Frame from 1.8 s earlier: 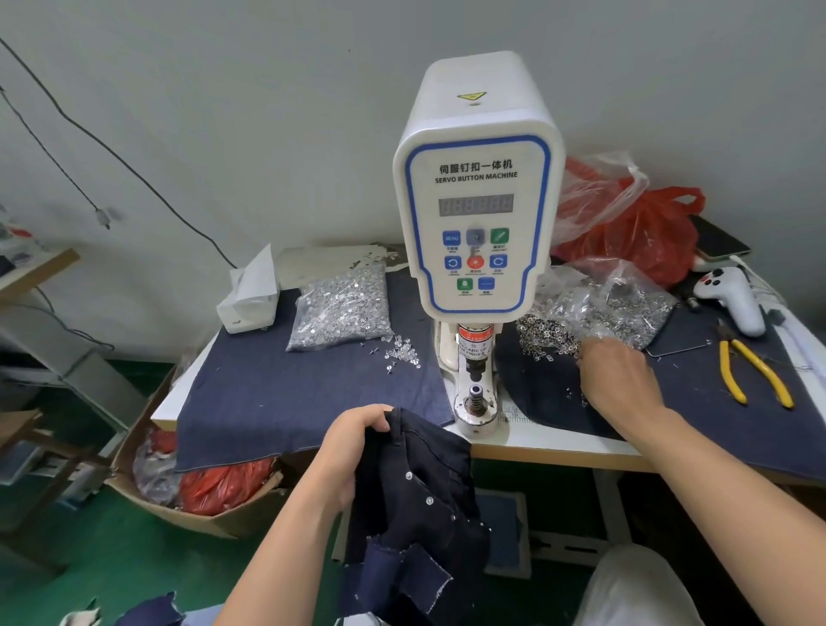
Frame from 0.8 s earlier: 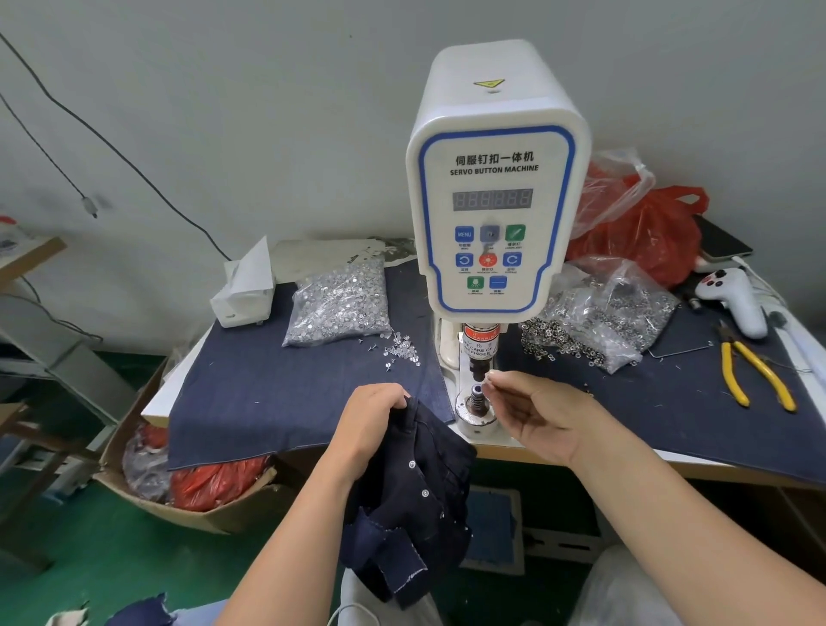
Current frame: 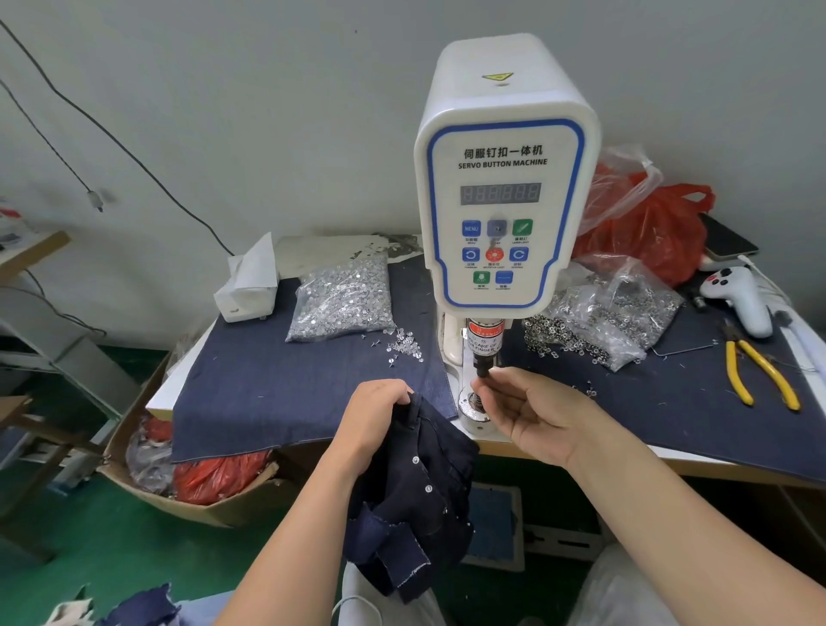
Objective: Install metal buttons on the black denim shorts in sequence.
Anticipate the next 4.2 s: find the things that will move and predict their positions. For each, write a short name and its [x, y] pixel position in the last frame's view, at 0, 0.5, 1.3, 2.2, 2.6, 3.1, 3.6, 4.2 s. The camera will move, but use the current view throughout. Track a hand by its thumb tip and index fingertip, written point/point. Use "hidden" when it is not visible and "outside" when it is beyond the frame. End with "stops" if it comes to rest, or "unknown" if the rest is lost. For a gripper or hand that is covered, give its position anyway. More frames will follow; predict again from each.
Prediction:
black denim shorts: [413, 497] [430, 522] [596, 525] [582, 524] [583, 525] [585, 527] [602, 539] [532, 534]
left hand: [402, 401]/[400, 414] [443, 448]/[452, 439] [391, 359]/[389, 363] [478, 381]/[477, 373] [480, 381]/[480, 379] [481, 381]/[476, 376] [527, 476]/[503, 436] [496, 418]/[493, 426]
right hand: [483, 375]/[481, 384] [498, 406]/[493, 409] [523, 418]/[557, 429] [524, 416]/[556, 429] [524, 415]/[557, 430] [525, 415]/[557, 429] [540, 424]/[574, 428] [520, 494]/[519, 451]

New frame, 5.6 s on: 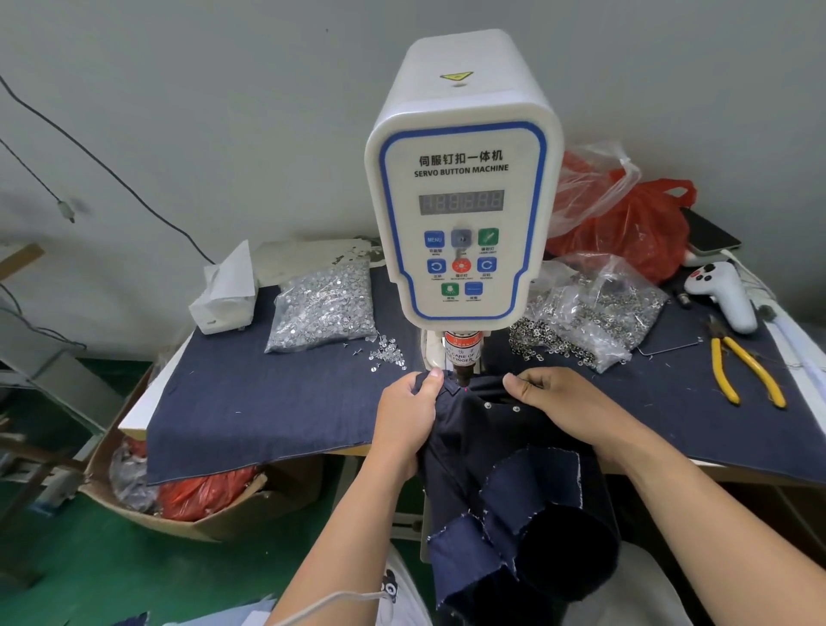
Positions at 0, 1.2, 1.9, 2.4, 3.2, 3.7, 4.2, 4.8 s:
black denim shorts: [510, 488] [512, 495] [510, 500] [508, 503] [528, 541] [471, 570] [490, 562] [421, 517]
left hand: [435, 368]/[439, 397] [433, 370]/[444, 395] [434, 370]/[448, 390] [436, 381]/[452, 403] [436, 483]/[440, 495] [461, 428]/[462, 458] [437, 445]/[449, 455] [416, 415]/[414, 433]
right hand: [503, 374]/[510, 404] [502, 387]/[504, 401] [501, 389]/[506, 403] [499, 399]/[501, 410] [547, 426]/[535, 428] [491, 465]/[489, 465] [500, 446]/[502, 454] [574, 353]/[579, 362]

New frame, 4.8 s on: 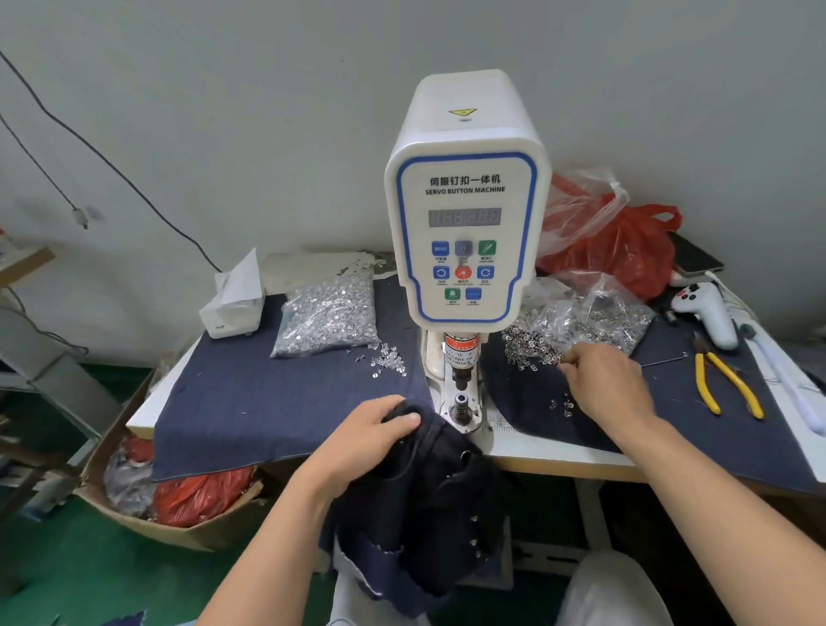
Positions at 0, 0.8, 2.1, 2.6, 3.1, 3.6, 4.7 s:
black denim shorts: [419, 510] [409, 502] [435, 512] [435, 512] [435, 512] [439, 521] [470, 491]
metal button cap: hidden [550, 359] [463, 388] hidden hidden hidden hidden
left hand: [417, 416]/[414, 433] [388, 380]/[385, 411] [377, 372]/[383, 373] [450, 391]/[454, 392] [459, 393]/[462, 392] [438, 379]/[435, 388] [433, 390]/[434, 407]
right hand: [566, 363]/[570, 371] [556, 358]/[554, 362] [462, 384]/[459, 397] [524, 381]/[507, 398] [525, 384]/[508, 404] [470, 431]/[467, 434] [484, 381]/[492, 408]

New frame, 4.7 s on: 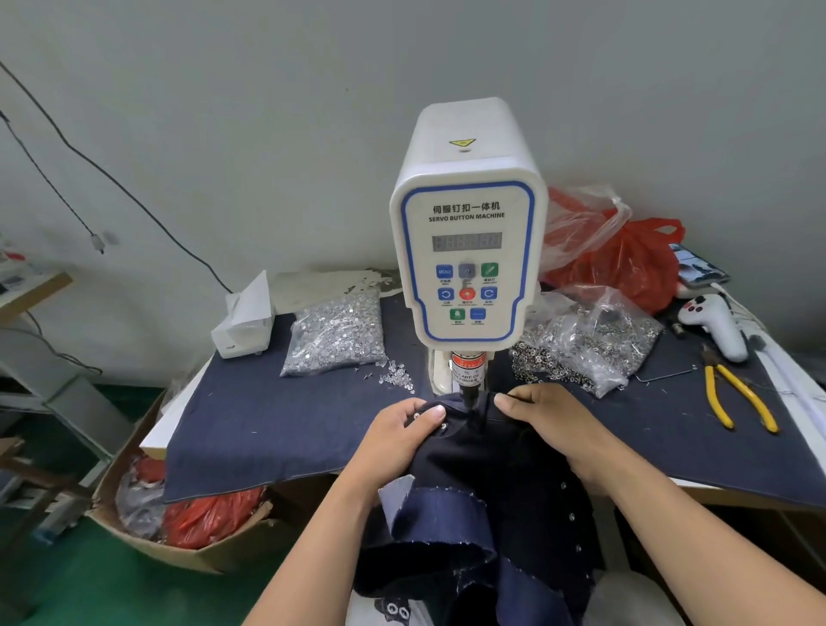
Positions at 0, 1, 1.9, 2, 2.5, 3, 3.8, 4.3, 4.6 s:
black denim shorts: [480, 510] [479, 502] [468, 504] [468, 504] [466, 510] stops
left hand: [441, 407]/[442, 425] [437, 405]/[435, 420] [438, 427]/[442, 416] [438, 428]/[442, 416] [439, 433]/[443, 418] [437, 435]/[443, 418] stops
right hand: [492, 397]/[500, 424] [491, 382]/[502, 407] [484, 397]/[481, 410] [483, 398]/[481, 410] [484, 398]/[479, 409] [485, 396]/[485, 412] [486, 397]/[483, 410] [484, 394]/[484, 413] [486, 409]/[484, 424]

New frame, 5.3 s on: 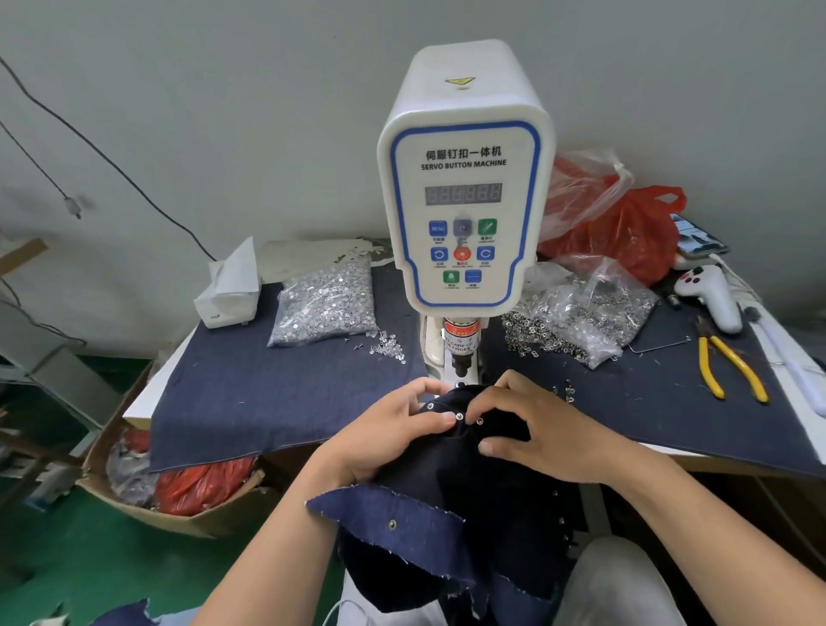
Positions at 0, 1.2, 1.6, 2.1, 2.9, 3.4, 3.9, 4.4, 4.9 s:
black denim shorts: [454, 506] [428, 489] [431, 489] [431, 493] [428, 493] [426, 494] [424, 496] [452, 494] [474, 494]
metal button cap: hidden hidden hidden [505, 356] [483, 379] [466, 375] [461, 376] hidden hidden
left hand: [453, 415]/[457, 396] [409, 405]/[391, 425] [410, 401]/[392, 422] [409, 403]/[390, 424] [409, 404]/[388, 423] [409, 404]/[387, 422] [409, 406]/[391, 428] [428, 397]/[450, 410] [382, 368]/[389, 371]
right hand: [479, 444]/[468, 423] [536, 350]/[540, 348] [540, 347]/[545, 355] [508, 362]/[504, 361] [483, 380]/[480, 384] [465, 379]/[460, 383] [469, 378]/[456, 382] [477, 450]/[472, 403] [502, 430]/[506, 426]

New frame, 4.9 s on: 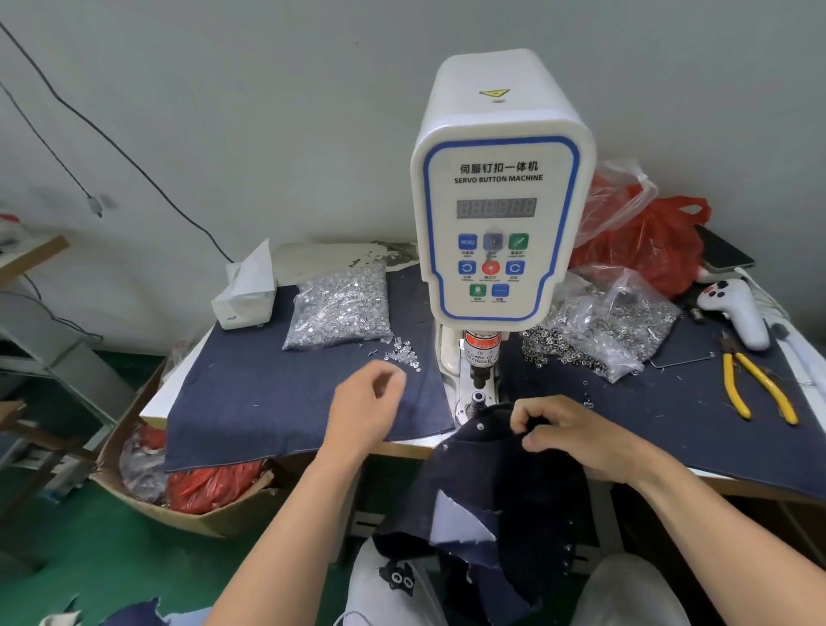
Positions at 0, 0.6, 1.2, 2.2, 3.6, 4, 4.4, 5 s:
black denim shorts: [490, 510] [509, 505] [511, 511] [514, 516] [500, 495] [489, 491] stops
left hand: [397, 376]/[405, 379] [368, 348]/[368, 349] [456, 386]/[463, 391] [460, 380]/[463, 388] [441, 398]/[450, 411] [434, 391]/[441, 414] stops
right hand: [521, 445]/[525, 441] [526, 441]/[528, 438] [524, 441]/[528, 440] [526, 444]/[526, 442] [506, 416]/[502, 408] [505, 403]/[492, 393] [507, 398]/[497, 389] [507, 396]/[499, 391]

